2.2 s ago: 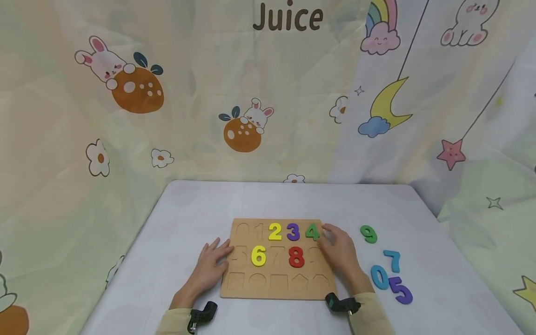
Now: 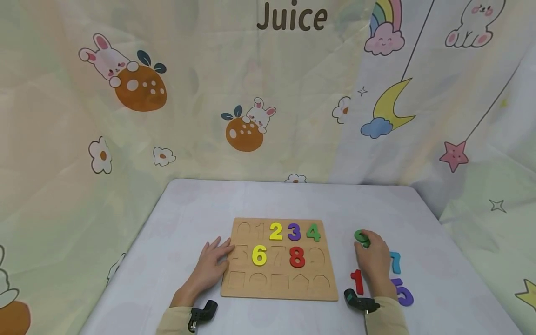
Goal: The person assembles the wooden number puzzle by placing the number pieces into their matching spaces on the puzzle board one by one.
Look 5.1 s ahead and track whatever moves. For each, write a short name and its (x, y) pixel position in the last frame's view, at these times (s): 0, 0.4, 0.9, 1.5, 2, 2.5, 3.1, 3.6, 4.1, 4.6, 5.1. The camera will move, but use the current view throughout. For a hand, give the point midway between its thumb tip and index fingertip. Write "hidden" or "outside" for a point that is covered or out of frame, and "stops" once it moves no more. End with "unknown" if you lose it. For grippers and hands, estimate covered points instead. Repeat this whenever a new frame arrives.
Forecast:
green wooden number 9: (363, 238) (358, 239) (353, 238) (353, 239) (350, 239) (341, 239) (333, 246) (331, 249) (330, 251) (327, 252) (325, 253)
right hand: (364, 238) (360, 238) (355, 238) (355, 238) (352, 238) (343, 236) (333, 243) (330, 250) (329, 253) (327, 254) (324, 255)

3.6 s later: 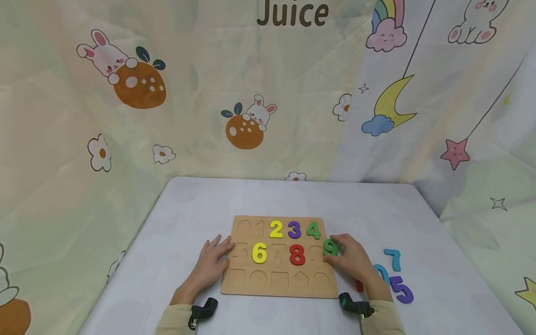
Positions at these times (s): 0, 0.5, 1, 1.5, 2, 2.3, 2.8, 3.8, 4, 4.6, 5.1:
green wooden number 9: (331, 248) (330, 249) (328, 250) (325, 251) (319, 252) stops
right hand: (330, 248) (329, 251) (327, 252) (324, 253) (318, 255) (316, 255) (317, 257) (338, 243) (350, 241) (379, 243) (393, 251)

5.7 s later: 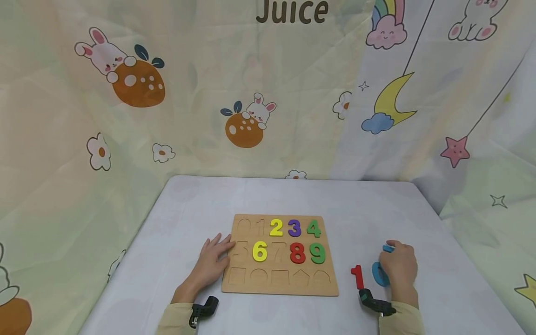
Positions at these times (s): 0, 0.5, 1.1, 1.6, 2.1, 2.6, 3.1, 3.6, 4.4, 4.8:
blue wooden number 7: (389, 249) (375, 245) (371, 243) (371, 244) (369, 242) (357, 240) (347, 240) (335, 241) (324, 241) (320, 241)
right hand: (394, 251) (375, 247) (375, 247) (375, 246) (371, 246) (358, 242) (348, 242) (338, 244) (324, 245) (321, 245)

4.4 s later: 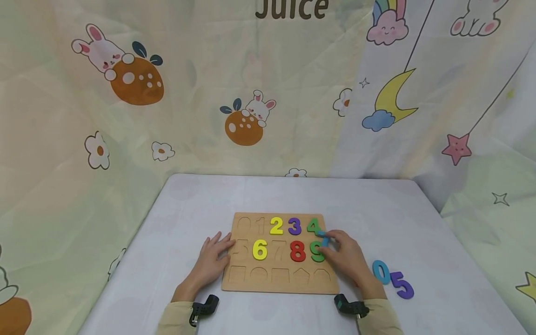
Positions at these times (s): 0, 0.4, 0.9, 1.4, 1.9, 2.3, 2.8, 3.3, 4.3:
blue wooden number 7: (324, 239) (321, 239) (316, 241) (316, 241) (310, 243) (301, 246) (291, 248) (283, 250) (280, 249)
right hand: (325, 244) (322, 244) (316, 245) (315, 246) (308, 248) (300, 252) (290, 254) (282, 258) (281, 256)

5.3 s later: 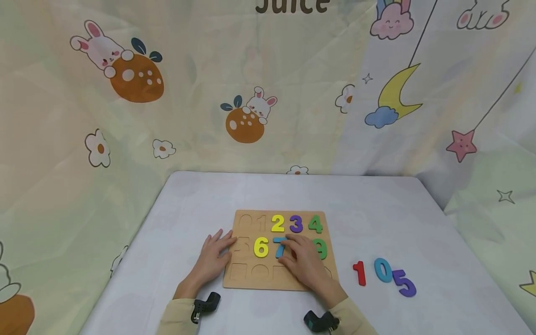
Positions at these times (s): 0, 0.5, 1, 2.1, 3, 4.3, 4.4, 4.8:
red wooden number 1: (360, 273) (360, 273) (360, 273) (360, 273) (359, 273) (356, 261) stops
right hand: (282, 253) (296, 245) (318, 240) (350, 250) (356, 270) (359, 261) (357, 261) (352, 259)

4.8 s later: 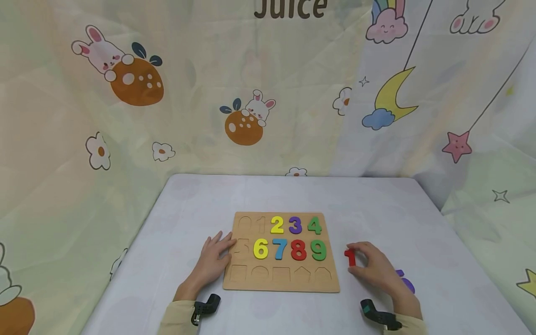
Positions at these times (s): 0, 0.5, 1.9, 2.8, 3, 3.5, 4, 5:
red wooden number 1: (351, 258) (340, 250) (318, 249) (301, 254) (297, 255) (285, 255) (278, 253) (267, 242)
right hand: (351, 259) (342, 253) (319, 255) (301, 260) (298, 261) (286, 261) (279, 259) (268, 250)

